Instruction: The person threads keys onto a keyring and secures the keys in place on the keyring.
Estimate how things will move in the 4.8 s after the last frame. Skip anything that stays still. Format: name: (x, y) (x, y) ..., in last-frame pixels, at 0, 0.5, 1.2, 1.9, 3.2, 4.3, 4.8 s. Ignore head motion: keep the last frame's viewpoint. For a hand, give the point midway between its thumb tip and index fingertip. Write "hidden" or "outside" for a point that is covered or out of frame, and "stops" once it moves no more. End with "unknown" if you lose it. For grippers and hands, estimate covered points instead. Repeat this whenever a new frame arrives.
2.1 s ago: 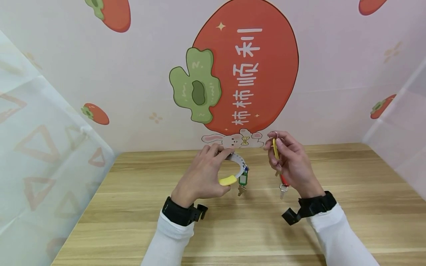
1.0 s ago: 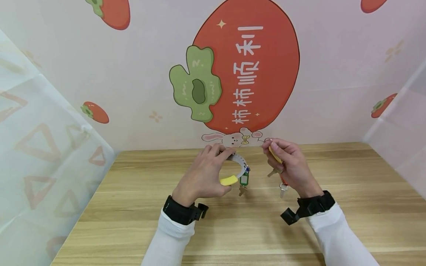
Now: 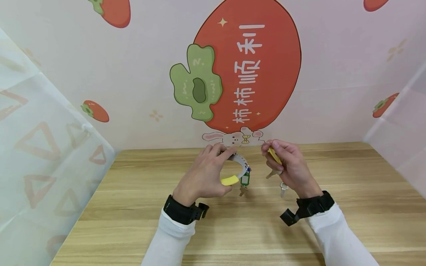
right hand: (266, 148) (268, 149) (266, 150) (266, 149) (259, 151) stops

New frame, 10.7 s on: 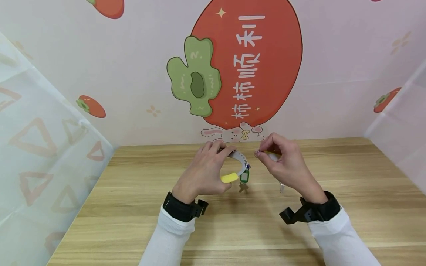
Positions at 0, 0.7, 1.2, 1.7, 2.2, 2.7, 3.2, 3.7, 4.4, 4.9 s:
keys with yellow tag: (272, 156) (274, 157) (272, 166) (271, 170) (270, 167) (273, 167) (272, 166) (273, 165) (271, 166) (273, 163)
right hand: (255, 155) (255, 156) (253, 162) (251, 163) (253, 158) (252, 156) (253, 152) (252, 152) (251, 154) (254, 150)

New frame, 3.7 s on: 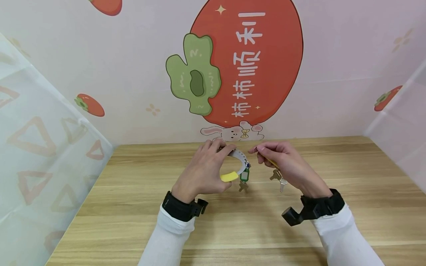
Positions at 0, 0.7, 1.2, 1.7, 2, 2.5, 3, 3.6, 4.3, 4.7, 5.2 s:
right hand: (252, 151) (251, 153) (254, 149) (251, 155) (251, 156) (251, 157) (251, 158) (250, 158) stops

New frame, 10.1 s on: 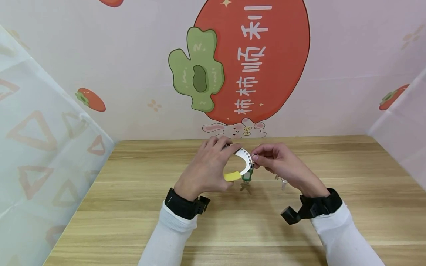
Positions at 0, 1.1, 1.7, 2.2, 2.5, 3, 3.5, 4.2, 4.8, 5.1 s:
keys with yellow tag: (273, 170) (274, 171) (274, 171) (274, 172) (274, 171) (273, 170) (272, 169) (265, 155) (265, 153) (268, 155)

